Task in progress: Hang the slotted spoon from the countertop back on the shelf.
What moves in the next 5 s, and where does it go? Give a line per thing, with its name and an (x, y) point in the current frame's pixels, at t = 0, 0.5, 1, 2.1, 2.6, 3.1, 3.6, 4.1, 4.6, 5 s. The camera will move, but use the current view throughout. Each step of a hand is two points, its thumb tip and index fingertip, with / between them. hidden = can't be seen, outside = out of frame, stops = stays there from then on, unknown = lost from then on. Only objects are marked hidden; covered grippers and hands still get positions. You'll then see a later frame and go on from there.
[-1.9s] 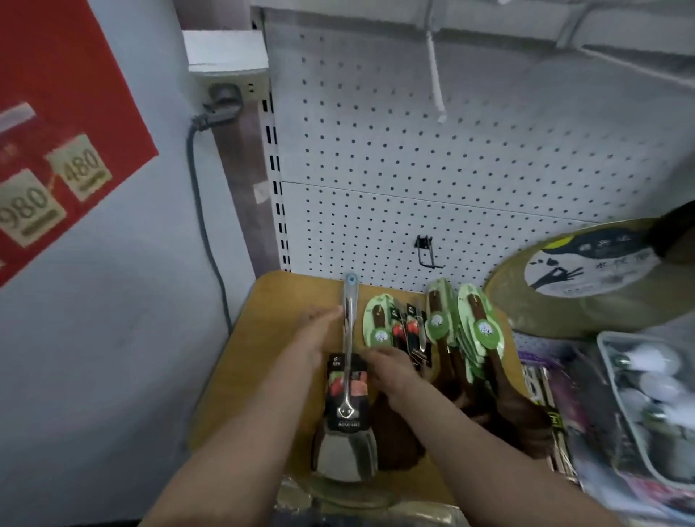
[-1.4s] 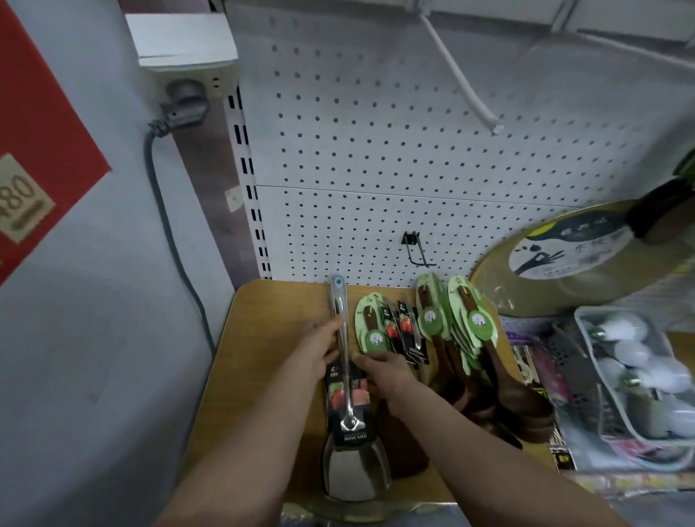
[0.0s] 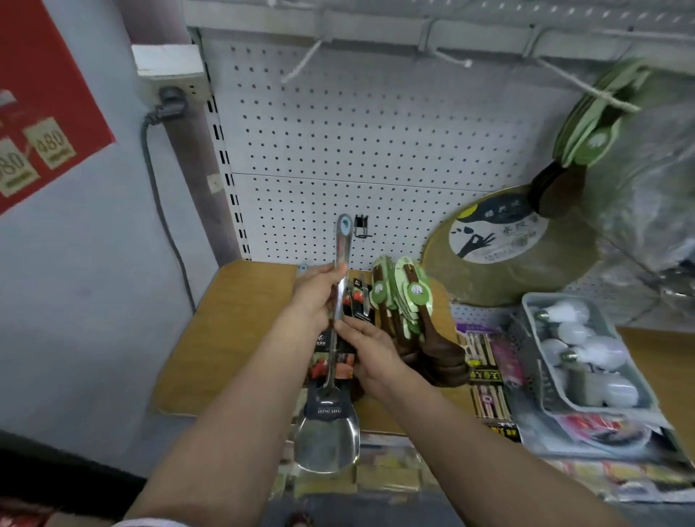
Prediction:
steel spatula with black label: (332, 352) (593, 446) outside outside outside outside outside outside outside outside
left hand: (349, 268)/(345, 270) (611, 339)/(581, 328) outside outside outside outside outside outside outside outside
right hand: (333, 327)/(335, 323) (601, 424)/(585, 407) outside outside outside outside outside outside outside outside

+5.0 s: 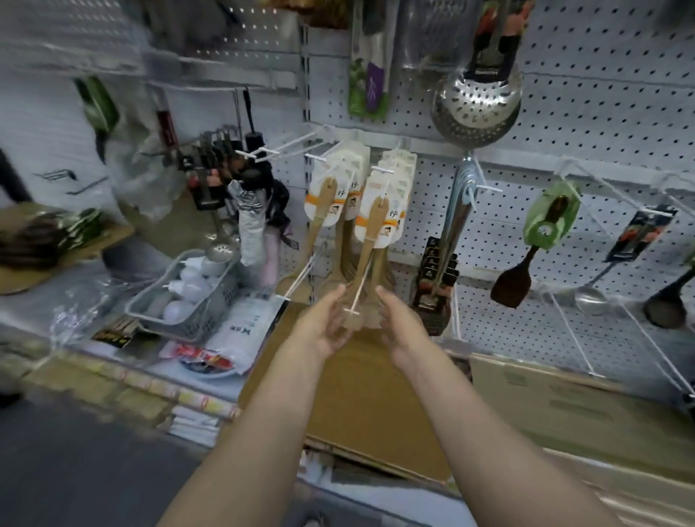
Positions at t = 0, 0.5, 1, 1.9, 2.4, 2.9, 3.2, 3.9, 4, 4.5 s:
left hand: (352, 287)/(353, 298) (153, 300)/(165, 313) outside outside outside outside outside/(4, 213) (2, 202)/(8, 210) (4, 200)/(9, 210) outside
right hand: (374, 290)/(374, 296) (187, 301)/(203, 309) outside/(1, 293) outside outside outside outside outside/(0, 231) outside outside

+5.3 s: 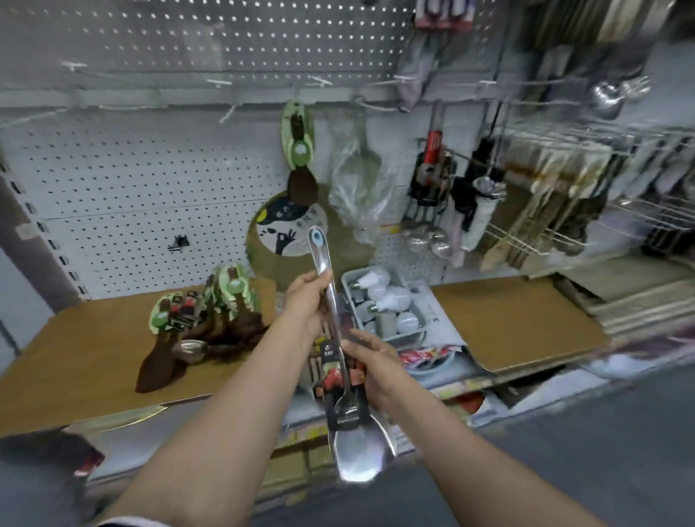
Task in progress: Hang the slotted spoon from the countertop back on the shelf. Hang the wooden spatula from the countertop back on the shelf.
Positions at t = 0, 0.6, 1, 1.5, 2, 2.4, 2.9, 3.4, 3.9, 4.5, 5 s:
steel spatula with black label: (341, 359) (538, 318) (626, 269) (666, 236) (684, 222) (670, 215) (661, 204) (678, 197) (688, 192) (690, 193) hidden
left hand: (332, 275)/(325, 278) (553, 247)/(542, 247) (640, 211)/(633, 211) (673, 183)/(665, 186) (673, 175)/(659, 179) (656, 177)/(646, 179) (644, 172)/(636, 173) (648, 171)/(640, 172) (650, 173)/(627, 179) (618, 222)/(603, 229) (538, 311)/(538, 314)
right hand: (338, 351)/(343, 337) (539, 311)/(542, 307) (627, 257)/(626, 261) (665, 232)/(659, 233) (677, 220)/(665, 220) (658, 217)/(650, 215) (654, 201)/(645, 197) (680, 185)/(663, 183) (676, 188)/(667, 188) (625, 223)/(613, 228) (534, 298)/(522, 313)

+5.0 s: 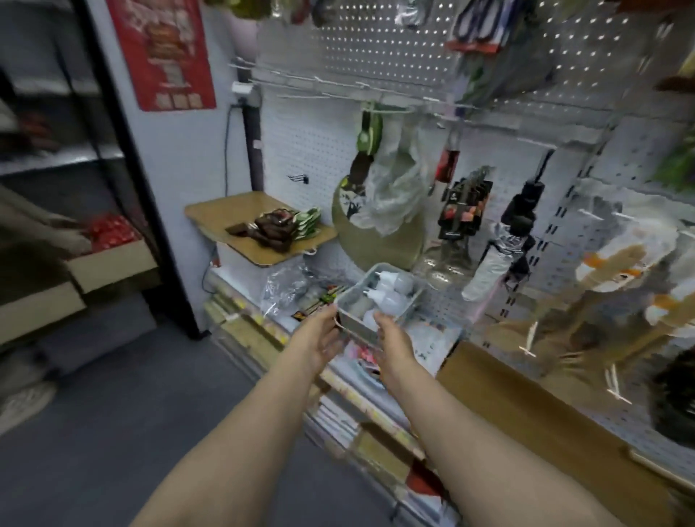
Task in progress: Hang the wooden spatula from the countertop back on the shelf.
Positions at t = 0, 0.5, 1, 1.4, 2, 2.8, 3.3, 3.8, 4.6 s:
dark wooden spatula with green card: (252, 227) (252, 227) (252, 227) (252, 227) (252, 227) (249, 222) (245, 220) (238, 211) (275, 243)
left hand: (341, 307)/(345, 314) (229, 267)/(231, 277) (224, 196)/(225, 205) (235, 188)/(235, 197) (258, 196)/(261, 204) (258, 199)/(258, 204) (255, 201)/(255, 208) (250, 190)/(250, 196) (292, 210)/(293, 214)
right hand: (371, 313)/(364, 323) (262, 274)/(270, 283) (252, 204)/(255, 212) (255, 196)/(258, 203) (258, 197)/(260, 206) (256, 199)/(258, 211) (248, 198)/(246, 203) (236, 197)/(233, 194) (271, 235)/(279, 239)

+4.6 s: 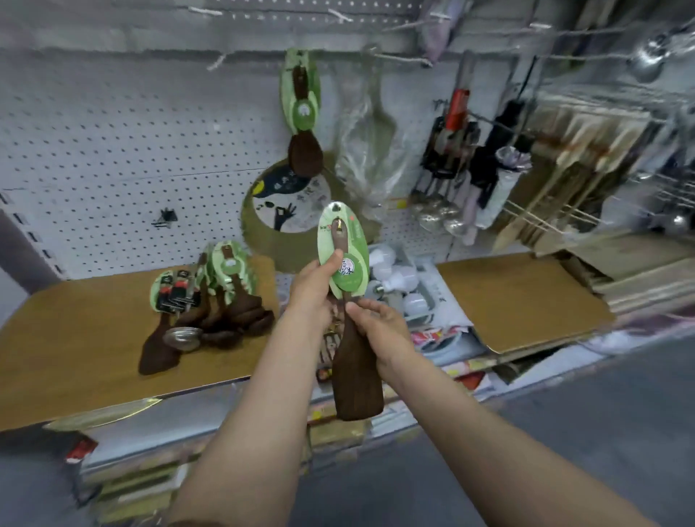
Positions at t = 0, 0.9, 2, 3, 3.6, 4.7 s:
dark wooden spatula with green card: (350, 315) (667, 285) outside outside outside outside
left hand: (343, 256)/(346, 260) (675, 240)/(666, 246) outside outside outside/(693, 137) outside/(691, 212)
right hand: (345, 309)/(349, 306) (668, 278)/(669, 281) outside (694, 173)/(685, 174) outside/(687, 171) outside/(684, 210)

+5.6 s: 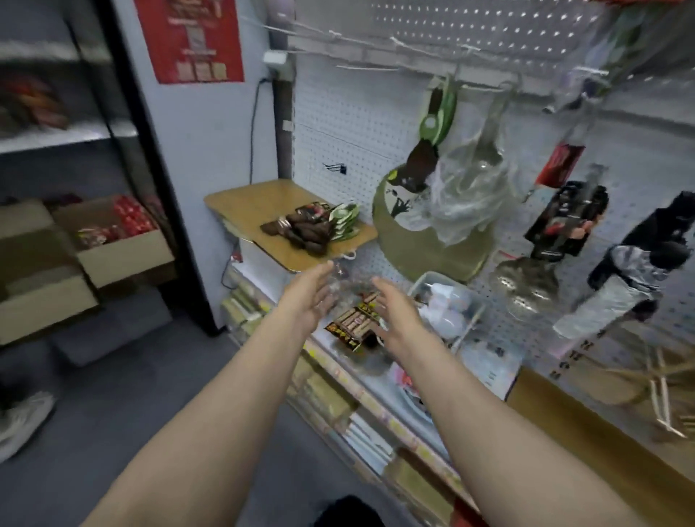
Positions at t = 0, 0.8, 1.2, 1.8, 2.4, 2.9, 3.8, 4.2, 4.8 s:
dark wooden spatula with green card: (289, 219) (289, 219) (289, 219) (289, 219) (285, 216) (279, 214) (277, 217) (274, 203) (285, 207)
left hand: (336, 266)/(332, 272) (252, 185)/(250, 191) (283, 183)/(283, 195) (298, 193)/(297, 200) (295, 196)/(294, 201) (292, 197)/(292, 202) (291, 194)/(289, 201) (285, 182)/(282, 188) (299, 174)/(296, 177)
right hand: (369, 277)/(372, 284) (277, 189)/(282, 200) (289, 185)/(299, 201) (292, 192)/(294, 206) (289, 193)/(287, 205) (287, 191)/(288, 204) (287, 187)/(286, 194) (270, 190)/(272, 195) (282, 201)/(290, 205)

